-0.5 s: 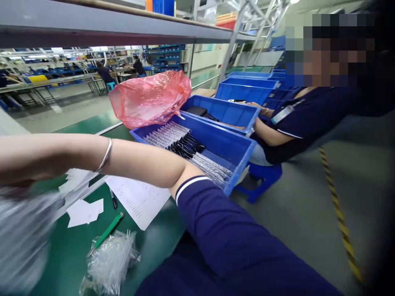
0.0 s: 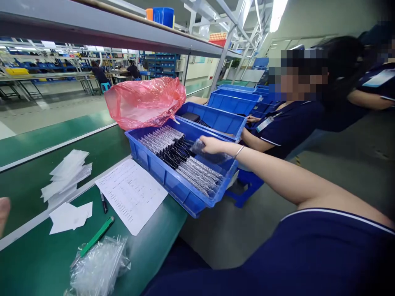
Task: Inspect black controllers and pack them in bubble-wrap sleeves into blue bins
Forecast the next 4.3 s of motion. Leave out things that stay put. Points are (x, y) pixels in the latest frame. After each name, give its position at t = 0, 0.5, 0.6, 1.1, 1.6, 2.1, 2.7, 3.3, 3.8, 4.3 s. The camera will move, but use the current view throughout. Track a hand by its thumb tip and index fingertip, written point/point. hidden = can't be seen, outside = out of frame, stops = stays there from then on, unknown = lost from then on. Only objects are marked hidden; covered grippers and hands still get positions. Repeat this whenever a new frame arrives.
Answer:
black controller with cable: (202, 150) (206, 165) (210, 162) (210, 162) (210, 162) (210, 162) (210, 162) (210, 162) (210, 162) hidden
bubble-wrap sleeve: (205, 151) (208, 167) (212, 163) (212, 163) (212, 163) (212, 163) (212, 163) (212, 163) (212, 163) hidden
red plastic bag: (146, 101) (146, 101) (146, 101) (146, 101) (146, 103) (145, 104) (147, 103) (146, 104) (150, 110) (149, 114)
right hand: (200, 152)/(198, 145) (192, 154)/(196, 165) (191, 151)/(194, 154) (188, 139)/(178, 131) (172, 141)/(177, 138) (174, 140)/(164, 143) (163, 147)/(159, 139) (152, 158)/(151, 148) (204, 167)/(194, 152) (205, 170)/(195, 171)

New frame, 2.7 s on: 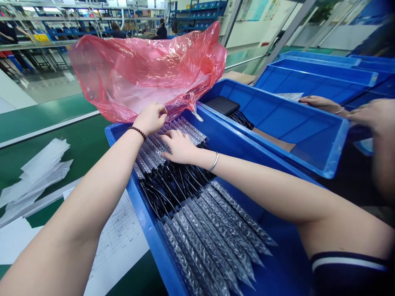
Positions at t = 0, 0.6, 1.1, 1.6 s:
red plastic bag: (148, 76) (147, 77) (153, 88) (152, 96)
right hand: (163, 154)/(159, 140) (140, 174)/(142, 154) (227, 210)/(214, 170) (227, 224)/(207, 215)

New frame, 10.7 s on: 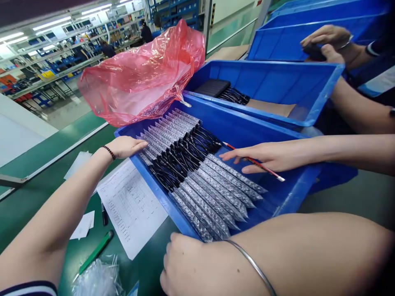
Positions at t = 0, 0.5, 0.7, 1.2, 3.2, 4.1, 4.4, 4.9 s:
left hand: (147, 144)/(147, 146) (145, 149)/(155, 141) (148, 151)/(155, 146) (155, 141)/(162, 135) unknown

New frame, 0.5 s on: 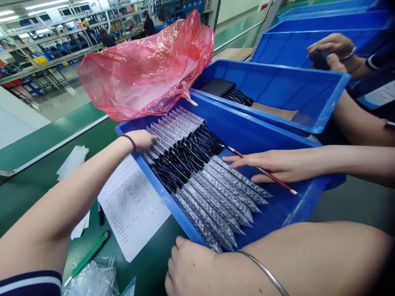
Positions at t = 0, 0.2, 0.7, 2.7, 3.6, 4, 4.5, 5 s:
left hand: (147, 147)/(157, 138) (150, 148)/(156, 144) (158, 139)/(165, 132) unknown
right hand: (256, 181)/(230, 170) (256, 180)/(229, 170) (254, 181)/(228, 170) (302, 122)/(291, 118) (309, 113)/(293, 115) (310, 112)/(292, 113) (298, 113)/(286, 114) (291, 117)/(280, 119)

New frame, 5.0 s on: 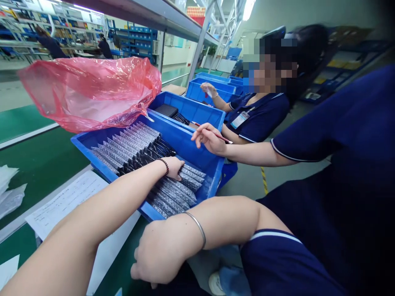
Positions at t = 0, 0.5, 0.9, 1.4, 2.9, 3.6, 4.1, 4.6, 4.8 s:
printed paper form: (80, 210) (80, 210) (80, 210) (80, 210) outside (127, 125) (161, 78) (159, 164) (160, 150)
bubble-wrap sleeve: outside outside outside outside hidden outside outside (85, 180) (127, 178)
left hand: (179, 180)/(183, 165) (175, 179)/(186, 165) (177, 181)/(187, 168) (156, 190)/(159, 174) unknown
right hand: (203, 131)/(200, 132) (205, 131)/(200, 132) (203, 139)/(195, 140) unknown

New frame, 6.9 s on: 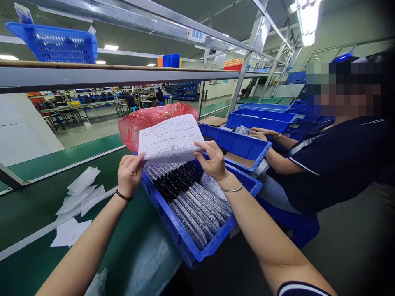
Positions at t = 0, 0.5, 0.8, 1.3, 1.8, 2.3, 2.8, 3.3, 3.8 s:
printed paper form: (171, 141) (177, 161) (179, 162) (178, 160) (177, 157) (176, 155) (177, 155) stops
left hand: (144, 161)/(147, 153) (155, 165)/(146, 147) (158, 171)/(149, 152) (157, 170)/(150, 152) (155, 171)/(150, 155) (155, 172)/(149, 155) (155, 171)/(149, 154) (156, 173)/(152, 155) (158, 166)/(148, 151)
right hand: (195, 153)/(193, 143) (194, 148)/(196, 143) (194, 149)/(197, 142) (196, 148)/(197, 142) (197, 148)/(197, 142) (198, 148)/(197, 141) (198, 148)/(199, 141) (201, 145)/(207, 133) (198, 148)/(202, 137)

